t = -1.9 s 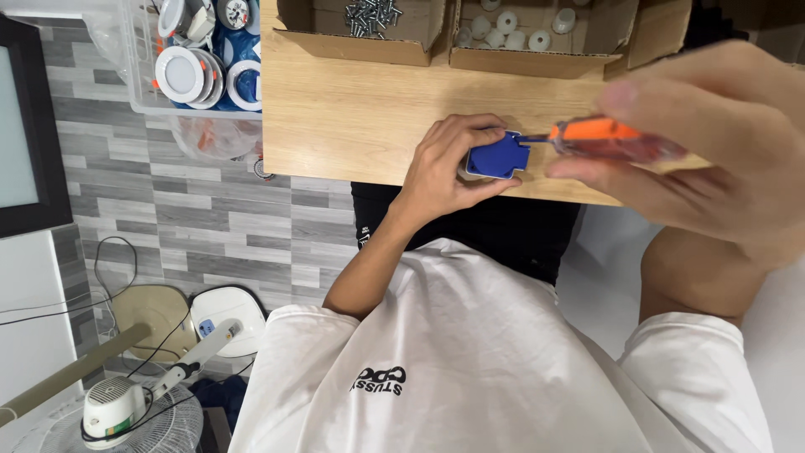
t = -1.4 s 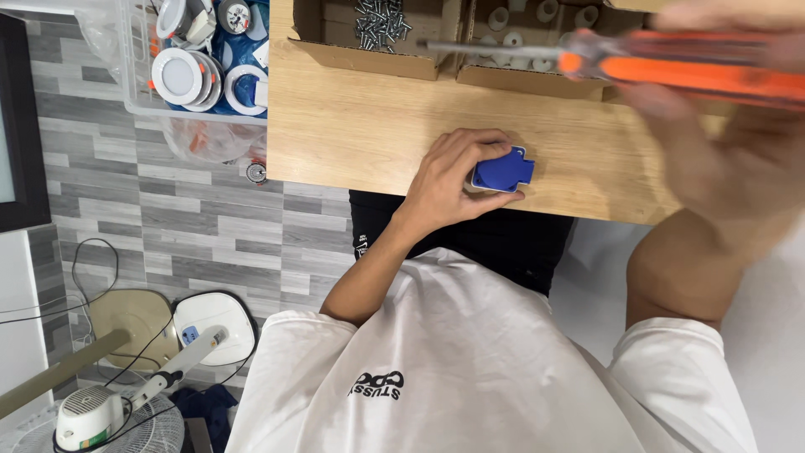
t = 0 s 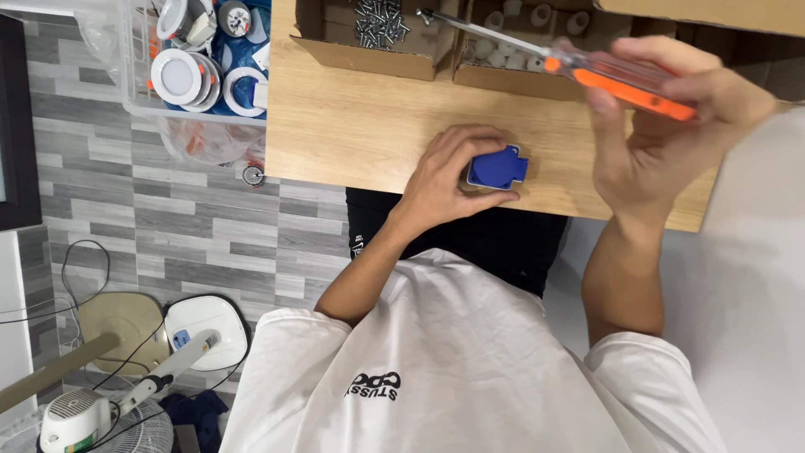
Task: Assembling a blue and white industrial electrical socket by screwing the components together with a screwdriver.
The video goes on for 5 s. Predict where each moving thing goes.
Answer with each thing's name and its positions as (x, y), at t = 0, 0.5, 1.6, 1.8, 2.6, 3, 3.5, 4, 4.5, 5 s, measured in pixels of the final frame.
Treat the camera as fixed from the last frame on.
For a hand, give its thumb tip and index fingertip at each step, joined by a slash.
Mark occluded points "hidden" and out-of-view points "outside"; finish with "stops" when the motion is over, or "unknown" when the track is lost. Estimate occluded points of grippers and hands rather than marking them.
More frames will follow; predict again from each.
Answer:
orange-handled screwdriver: (581, 67) (587, 106) (616, 101) (627, 109) (681, 133) (712, 170) (696, 194) (690, 178) (657, 175) (658, 173)
small silver screw: (424, 18) (428, 48) (438, 20) (442, 24) (465, 88) (488, 158) (534, 189) (533, 178) (539, 173) (541, 172)
left hand: (518, 202)/(501, 146) (494, 170)/(475, 128) (431, 16)/(428, 13) (438, 14)/(427, 16) (484, 93)/(467, 78) (516, 185)/(508, 145) (488, 191)/(523, 172) (511, 204)/(521, 161) (516, 214)/(518, 154) (516, 213)/(516, 157)
right hand: (597, 84)/(669, 85) (606, 121)/(683, 134) (641, 124)/(714, 136) (652, 130)/(726, 140) (718, 159)/(789, 136) (793, 186)/(788, 140) (761, 209)/(738, 180) (701, 172)/(696, 165) (585, 190)/(658, 164) (629, 186)/(630, 148)

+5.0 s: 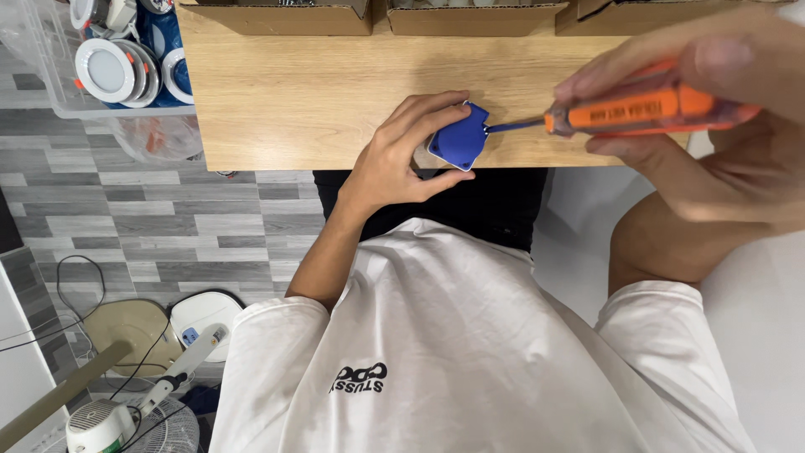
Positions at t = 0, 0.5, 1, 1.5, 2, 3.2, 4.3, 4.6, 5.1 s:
orange-handled screwdriver: (616, 113) (623, 111) (608, 127) (613, 123) (612, 136) (598, 123) (601, 176) (588, 143) (590, 158)
right hand: (585, 133)/(583, 88) (543, 153)/(616, 80) (571, 157)/(557, 109) (566, 144)/(634, 32) (570, 170)/(565, 115) (546, 178)/(601, 78) (567, 171)/(563, 143) (516, 149)/(580, 85) (573, 145)/(565, 118)

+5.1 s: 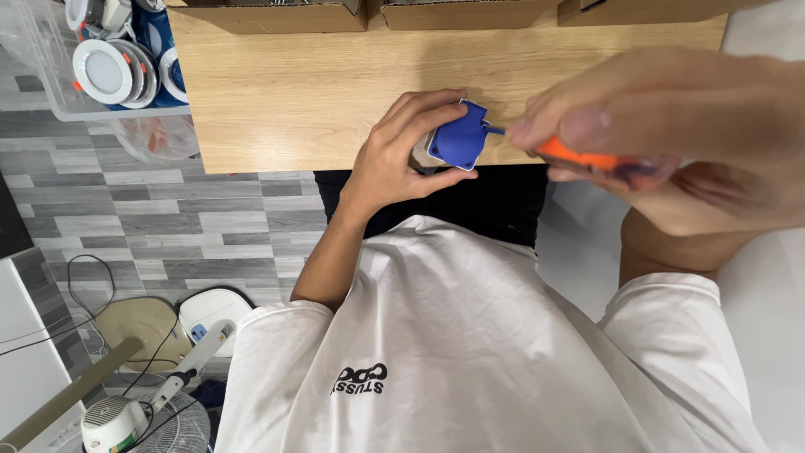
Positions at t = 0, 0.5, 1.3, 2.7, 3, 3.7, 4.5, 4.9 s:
orange-handled screwdriver: (584, 156) (571, 150) (586, 142) (604, 135) (660, 68) outside (537, 2) outside
left hand: (479, 175)/(464, 110) (480, 174)/(462, 111) (482, 177)/(460, 111) (484, 176)/(455, 115) (482, 174)/(452, 113) (482, 165)/(453, 104) (463, 170)/(438, 99) (452, 153)/(426, 97)
right hand: (568, 141)/(556, 115) (573, 140)/(509, 132) (594, 141)/(567, 109) (522, 176)/(583, 98) (728, 107)/(717, 92) outside (544, 17)/outside (561, 5)/outside

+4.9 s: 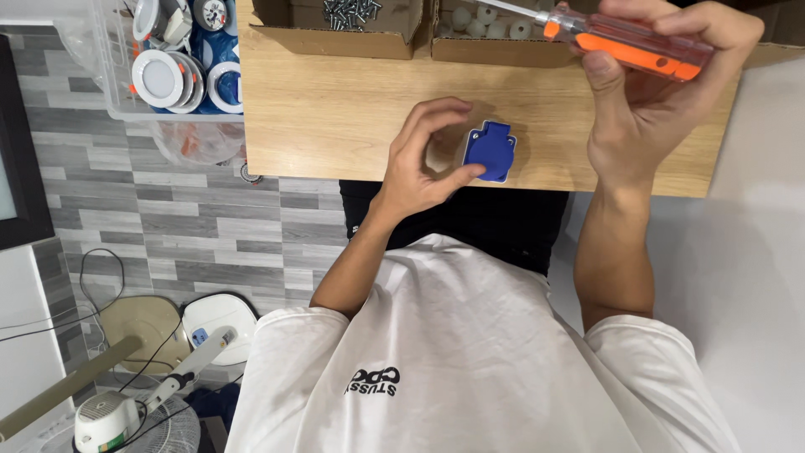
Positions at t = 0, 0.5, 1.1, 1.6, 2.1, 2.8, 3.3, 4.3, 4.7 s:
orange-handled screwdriver: (589, 35) (589, 40) (593, 144) (592, 164) (590, 168) (675, 216) (682, 185) (669, 191) (662, 212)
small silver screw: hidden hidden (412, 114) (419, 142) (421, 150) (462, 205) (503, 180) (510, 174) (510, 175)
left hand: (485, 169)/(465, 119) (473, 153)/(454, 116) (426, 129)/(406, 96) (419, 146)/(415, 142) (420, 157)/(413, 151) (474, 222)/(467, 183) (488, 184)/(515, 143) (497, 183)/(503, 145) (496, 185)/(503, 147)
right hand: (597, 46)/(669, 30) (605, 49)/(677, 36) (624, 163)/(682, 139) (624, 180)/(673, 161) (620, 184)/(669, 166) (744, 236)/(747, 203) (750, 204)/(752, 158) (565, 199)/(709, 161) (643, 236)/(625, 188)

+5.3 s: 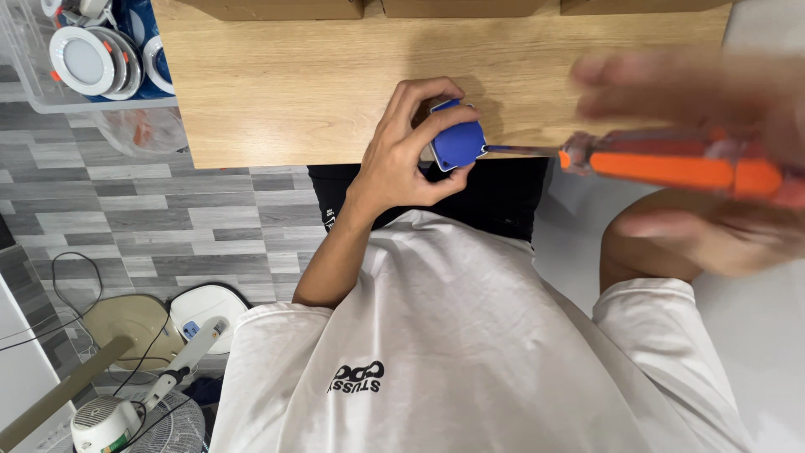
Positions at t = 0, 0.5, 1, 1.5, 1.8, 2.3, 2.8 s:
orange-handled screwdriver: (648, 159) (642, 171) (648, 184) (641, 173) (640, 178) (642, 185) (638, 198)
right hand: (631, 226)/(637, 57) (583, 223)/(627, 144) (690, 204)/(588, 172) (651, 190)/(589, 116) (607, 225)/(595, 147) (591, 246)/(590, 174) (610, 215)/(584, 158)

